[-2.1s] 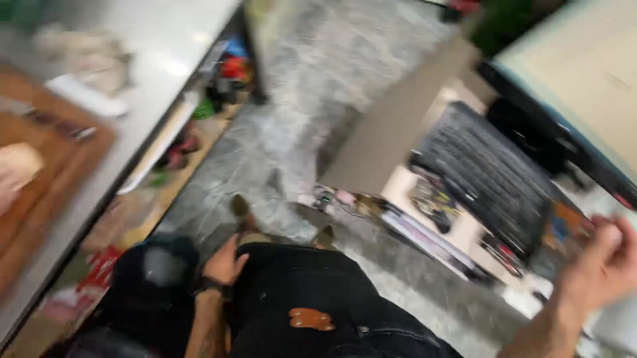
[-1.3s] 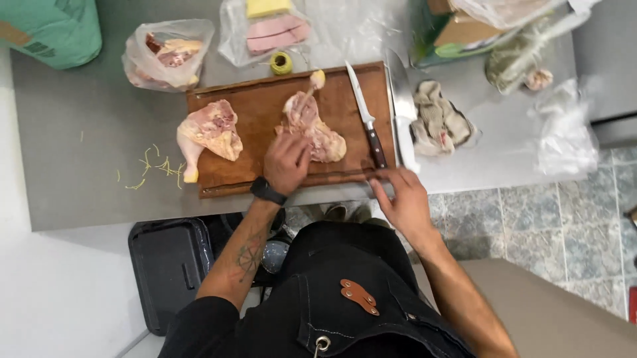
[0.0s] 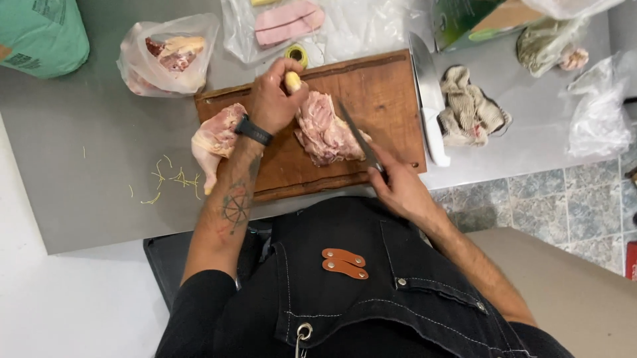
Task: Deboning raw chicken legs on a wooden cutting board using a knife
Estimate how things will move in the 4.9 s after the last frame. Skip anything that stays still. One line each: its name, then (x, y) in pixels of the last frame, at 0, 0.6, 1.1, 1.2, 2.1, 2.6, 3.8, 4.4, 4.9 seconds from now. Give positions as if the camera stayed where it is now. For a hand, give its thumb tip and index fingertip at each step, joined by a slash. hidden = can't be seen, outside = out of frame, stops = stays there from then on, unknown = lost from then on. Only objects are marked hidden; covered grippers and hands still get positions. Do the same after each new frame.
dark-handled boning knife: (369, 154) (339, 162) (342, 169) (365, 175) (356, 135) (356, 136) (359, 166) (343, 159) (353, 150)
left hand: (304, 86)/(301, 72) (281, 83)/(282, 83) (283, 82)/(280, 79) (294, 103)/(271, 84) (312, 152)/(315, 143) (313, 152)/(316, 143) stops
right hand: (371, 169)/(369, 141) (355, 189)/(341, 158) (362, 200)/(347, 170) (370, 191)/(359, 162) (388, 152)/(360, 141) (385, 149)/(361, 140) (362, 173)/(348, 154) (363, 179)/(348, 161) (376, 166)/(354, 153)

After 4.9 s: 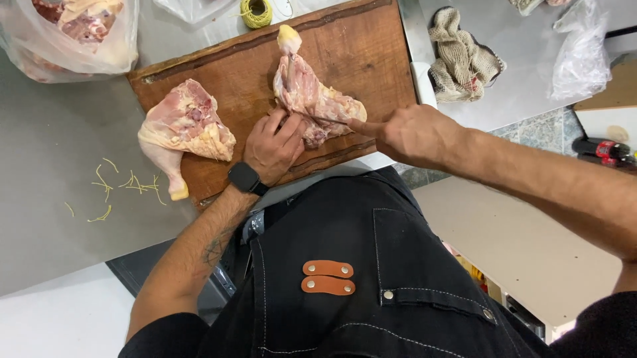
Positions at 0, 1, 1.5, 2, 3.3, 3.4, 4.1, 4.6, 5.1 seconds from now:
partly deboned chicken leg: (311, 97) (315, 101) (318, 103) (323, 108) (339, 84) (335, 89) (328, 70) stops
dark-handled boning knife: (352, 124) (349, 135) (372, 152) (359, 157) (463, 98) (449, 101) (420, 121) (401, 129) (392, 125)
left hand: (303, 135)/(305, 122) (306, 138)/(306, 122) (306, 137)/(312, 126) (313, 145)/(313, 133) (285, 104)/(291, 114) (291, 112)/(288, 117) (340, 94)/(331, 82) (331, 102)/(323, 100) (331, 105)/(325, 103)
right hand: (382, 141)/(353, 127) (377, 151)/(357, 143) (374, 154)/(358, 146) (379, 171)/(372, 166) (472, 114)/(455, 90) (461, 116)/(441, 91) (439, 143)/(423, 124) (414, 150)/(402, 134) (408, 144)/(393, 129)

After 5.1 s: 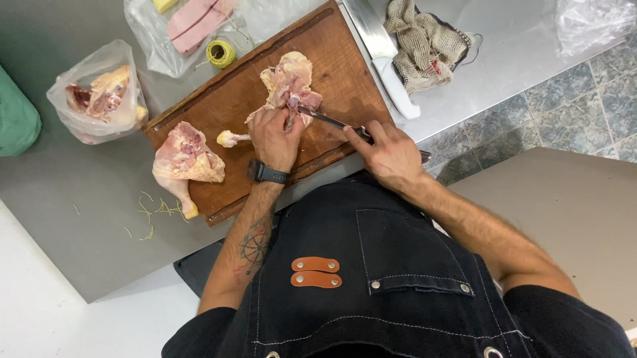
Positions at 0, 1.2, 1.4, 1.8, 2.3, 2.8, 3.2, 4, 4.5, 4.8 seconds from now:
partly deboned chicken leg: (288, 92) (288, 94) (289, 98) (288, 100) (291, 106) (292, 105) (294, 107) (308, 127) (293, 120) (291, 119)
dark-handled boning knife: (347, 127) (353, 103) (372, 74) (337, 148) (313, 152) (303, 146) (315, 146) (342, 104) (331, 155) (350, 152)
left hand: (296, 119)/(290, 118) (299, 123)/(295, 121) (302, 124)/(293, 116) (282, 116)/(276, 111) (277, 116)/(270, 117) (273, 116)/(266, 117) (272, 119)/(270, 121) (314, 168)/(314, 171) (317, 166)/(311, 168) (321, 170)/(312, 166)
right hand: (369, 143)/(349, 131) (365, 110)/(351, 100) (389, 98)/(378, 85) (348, 162)/(332, 140) (330, 170)/(312, 149) (323, 171)/(304, 141) (331, 164)/(312, 146) (359, 126)/(342, 99) (355, 168)/(331, 155) (380, 164)/(351, 152)

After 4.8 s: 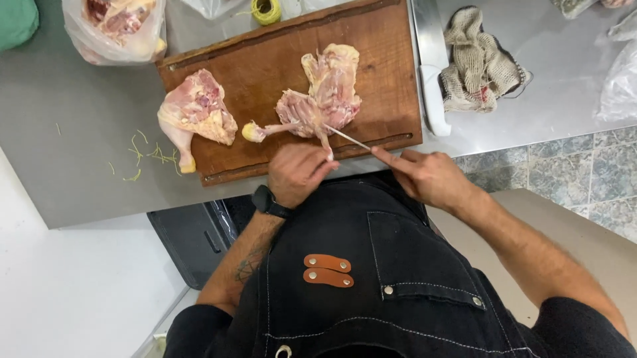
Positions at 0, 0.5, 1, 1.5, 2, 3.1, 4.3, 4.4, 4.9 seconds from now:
dark-handled boning knife: (371, 150) (352, 131) (352, 133) (335, 128) (352, 128) (331, 124) (375, 144) (388, 141) (420, 140)
left hand: (338, 160)/(330, 154) (284, 131)/(264, 128) (285, 127)/(259, 135) (285, 125)/(260, 136) (283, 126)/(261, 133) (273, 125)/(266, 130) (279, 136)/(269, 132) (288, 138)/(291, 129) (316, 96)/(315, 97)
right hand: (398, 170)/(373, 150) (389, 143)/(359, 130) (390, 151)/(360, 133) (368, 144)/(337, 128) (380, 143)/(351, 129) (371, 139)/(380, 138) (408, 161)/(379, 144) (413, 158)/(388, 137) (439, 165)/(423, 141)

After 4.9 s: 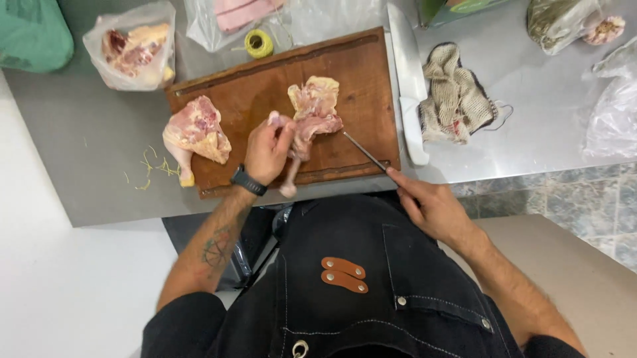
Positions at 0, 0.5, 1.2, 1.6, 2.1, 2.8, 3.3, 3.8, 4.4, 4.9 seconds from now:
partly deboned chicken leg: (309, 119) (314, 121) (308, 127) (308, 128) (307, 127) (307, 124) (283, 94) (296, 111) (295, 112) (288, 128)
dark-handled boning knife: (386, 169) (324, 163) (322, 176) (314, 177) (311, 190) (316, 201) (344, 142) (348, 168) (354, 173) (310, 66)
left hand: (292, 125)/(293, 125) (299, 145)/(294, 142) (285, 136)/(278, 135) (287, 133)/(283, 129) (285, 125)/(278, 123) (282, 126)/(274, 129) (265, 98)/(265, 91) (303, 159)/(300, 175) (290, 158)/(288, 171) (272, 159)/(255, 149)
right hand: (404, 194)/(388, 170) (341, 190)/(324, 159) (325, 210)/(324, 178) (310, 208)/(313, 179) (306, 223)/(310, 193) (318, 232)/(317, 202) (312, 63)/(314, 106) (368, 186)/(345, 167) (377, 192)/(355, 175) (273, 33)/(289, 59)

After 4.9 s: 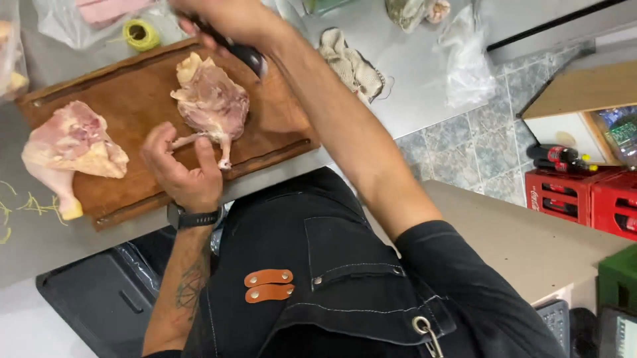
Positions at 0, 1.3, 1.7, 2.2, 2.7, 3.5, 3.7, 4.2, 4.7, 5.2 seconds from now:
partly deboned chicken leg: (211, 102) (211, 113) (213, 107) (213, 106) (208, 106) (214, 108) (215, 108) (215, 110) (215, 108) (218, 114)
dark-handled boning knife: (221, 40) (166, 32) (255, 126) (240, 135) (230, 126) (266, 141) (255, 143) (248, 140) (251, 138) (280, 149)
left hand: (199, 139)/(175, 132) (167, 139)/(155, 131) (203, 155)/(186, 162) (199, 153)/(183, 159) (193, 158)/(180, 169) (189, 160)/(173, 165) (190, 162)/(177, 165) (189, 166)/(175, 166) (189, 167)/(177, 166) (193, 170)/(182, 169)
right hand: (173, 3)/(195, 32) outside/(154, 23) (278, 138)/(251, 125) (273, 142)/(241, 138) (257, 139)/(232, 138) (298, 148)/(266, 139) (284, 150)/(255, 143) (282, 148)/(247, 142) (290, 146)/(259, 138) (312, 158)/(280, 146)

